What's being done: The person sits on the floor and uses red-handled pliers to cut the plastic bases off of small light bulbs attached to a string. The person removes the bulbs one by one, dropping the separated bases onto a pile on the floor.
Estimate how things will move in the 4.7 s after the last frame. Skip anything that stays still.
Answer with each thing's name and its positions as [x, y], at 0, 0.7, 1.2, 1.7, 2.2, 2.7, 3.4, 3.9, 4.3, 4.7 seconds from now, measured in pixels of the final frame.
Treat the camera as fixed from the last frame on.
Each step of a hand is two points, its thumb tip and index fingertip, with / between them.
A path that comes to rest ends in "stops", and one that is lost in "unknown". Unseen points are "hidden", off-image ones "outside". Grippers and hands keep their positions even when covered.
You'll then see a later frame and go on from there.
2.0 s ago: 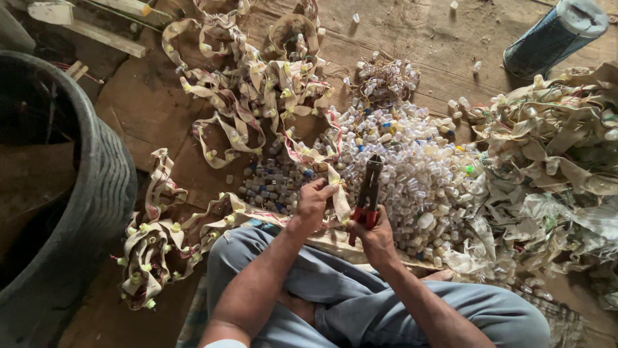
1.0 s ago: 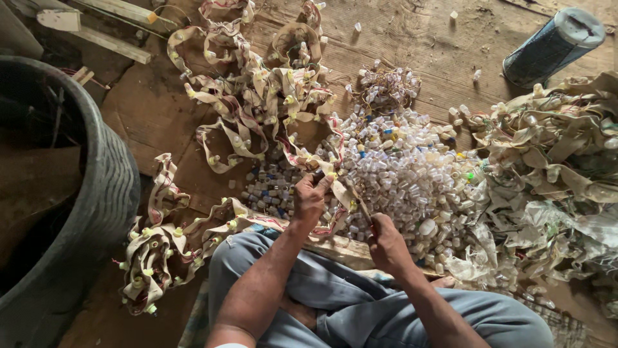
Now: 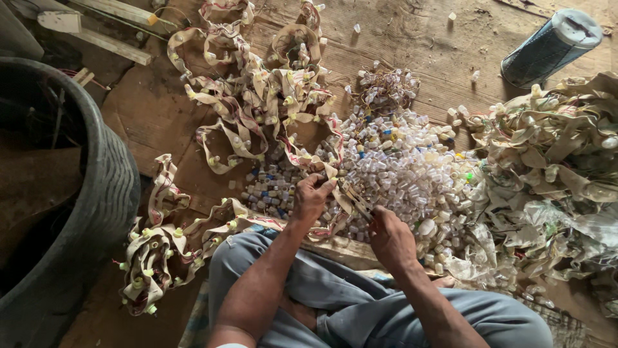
red-handled pliers: [363, 208] [367, 207] [372, 201] [366, 164] [366, 167] [365, 174] [372, 211] [352, 213] stops
left hand: [334, 180]/[334, 182] [331, 180]/[332, 178] [331, 195]/[337, 176] [334, 209]/[343, 189] [337, 182]/[341, 185] [347, 189]/[348, 188] [332, 178]/[333, 173] [332, 183]/[333, 179] stops
right hand: [372, 225]/[375, 211] [361, 222]/[364, 234] [369, 218]/[363, 215] [349, 181]/[350, 177] [350, 189]/[355, 185] [353, 192]/[359, 185] [372, 229]/[370, 215] [351, 231]/[349, 226] [352, 230]/[349, 219] [351, 230]/[352, 221]

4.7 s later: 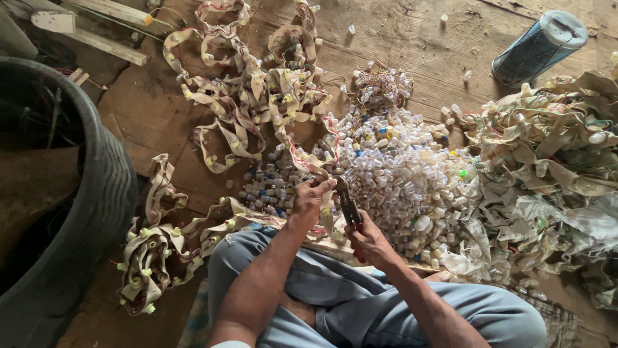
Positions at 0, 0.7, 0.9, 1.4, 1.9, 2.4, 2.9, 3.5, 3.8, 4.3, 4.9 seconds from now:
red-handled pliers: [351, 211] [362, 206] [365, 203] [347, 180] [366, 163] [368, 181] [363, 216] [357, 211] [357, 205] [346, 214] [344, 215]
left hand: [333, 182]/[332, 179] [330, 194]/[334, 191] [324, 200]/[330, 200] [319, 205]/[326, 213] [316, 202]/[325, 199] [337, 192]/[337, 192] [324, 180]/[323, 177] [324, 179]/[322, 176] [323, 178]/[322, 174] [327, 184]/[328, 180] [329, 185]/[329, 182]
right hand: [349, 229]/[349, 220] [362, 218]/[361, 219] [362, 212]/[358, 207] [338, 193]/[331, 188] [349, 179]/[353, 173] [351, 190]/[363, 183] [363, 226]/[358, 219] [356, 235]/[353, 211] [352, 239]/[351, 210] [353, 250]/[345, 214] [347, 244]/[342, 213]

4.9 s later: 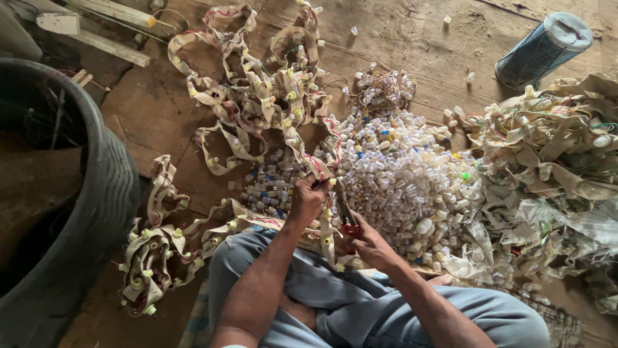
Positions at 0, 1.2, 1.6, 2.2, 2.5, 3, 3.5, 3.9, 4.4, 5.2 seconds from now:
red-handled pliers: [346, 214] [357, 204] [355, 171] [349, 173] [368, 205] [365, 245] stops
left hand: [331, 183]/[331, 180] [315, 180]/[316, 185] [323, 188]/[319, 199] [326, 183]/[332, 184] [330, 182]/[334, 180] [337, 189]/[342, 181] [334, 189]/[338, 182] [335, 187]/[339, 184] [309, 168]/[315, 177] [325, 178]/[323, 187]
right hand: [348, 242]/[344, 212] [356, 218]/[353, 226] [340, 186]/[340, 184] [336, 183]/[344, 177] [369, 220]/[371, 197] [350, 181]/[347, 193] [350, 188]/[349, 185] [357, 191]/[357, 184] [355, 193]/[353, 188] [342, 186]/[342, 177]

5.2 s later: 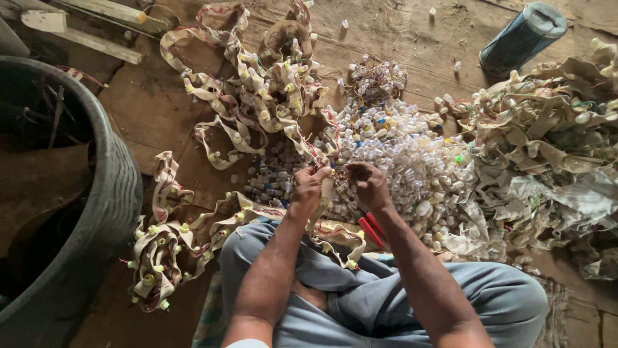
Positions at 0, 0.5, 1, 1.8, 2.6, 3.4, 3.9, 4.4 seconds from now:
red-handled pliers: [370, 226] [365, 220] [363, 203] [348, 197] [347, 197] [358, 202] [365, 210] [373, 219]
beige fabric string of small bulbs: [309, 152] [305, 154] [303, 153] [301, 149] [301, 148] [305, 146] [316, 143] [307, 97]
left hand: [328, 167]/[326, 176] [322, 167]/[321, 166] [324, 167]/[323, 165] [326, 167]/[322, 163] [326, 167]/[322, 164] [320, 166]/[330, 171] [356, 229]/[363, 224] [330, 164]/[342, 169]
right hand: [345, 174]/[345, 165] [362, 233]/[371, 215] [368, 220]/[368, 217] [347, 218]/[349, 223] [346, 216]/[350, 226] [359, 216]/[367, 214] [320, 124]/[304, 140] [286, 69]/[270, 58]

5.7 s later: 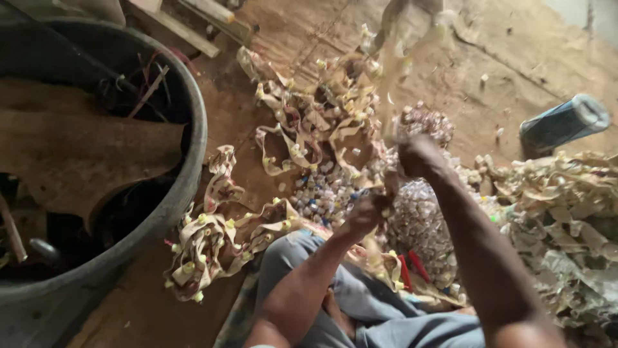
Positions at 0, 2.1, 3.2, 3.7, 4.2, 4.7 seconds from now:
beige fabric string of small bulbs: [388, 135] [450, 130] [328, 159] [346, 166] [334, 164] [338, 164]
left hand: [390, 203]/[394, 210] [402, 263]/[407, 275] [369, 198]/[379, 208] [371, 198]/[379, 206] [361, 193]/[361, 204] [358, 204]/[362, 203]
right hand: [415, 152]/[405, 145] outside [385, 120]/[374, 114] [385, 221]/[381, 216] [372, 244]/[371, 237] [371, 199]/[366, 208]

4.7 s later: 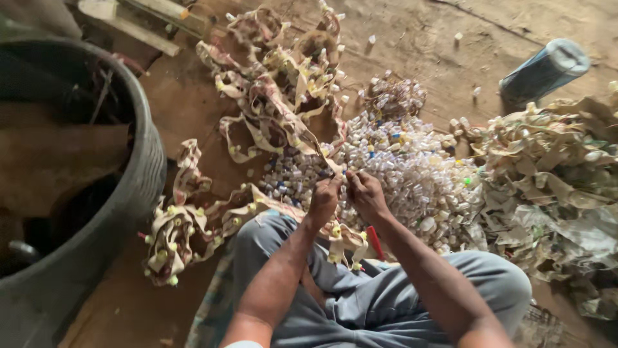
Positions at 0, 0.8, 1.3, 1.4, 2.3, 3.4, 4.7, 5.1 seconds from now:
beige fabric string of small bulbs: [314, 145] [310, 147] [322, 149] [324, 148] [313, 143] [317, 145] [328, 150] [328, 151]
left hand: [338, 182]/[343, 181] [332, 177]/[336, 190] [342, 197]/[346, 201] [333, 186]/[341, 192] [329, 170]/[336, 182] [332, 174]/[336, 190] [335, 179]/[335, 180] [335, 179]/[334, 178]
right hand: [348, 175]/[345, 185] [370, 174]/[369, 163] [348, 169]/[343, 170] [348, 172]/[345, 172] [343, 181]/[341, 174] [361, 172]/[362, 158] [346, 178]/[342, 171] [349, 182]/[345, 171]

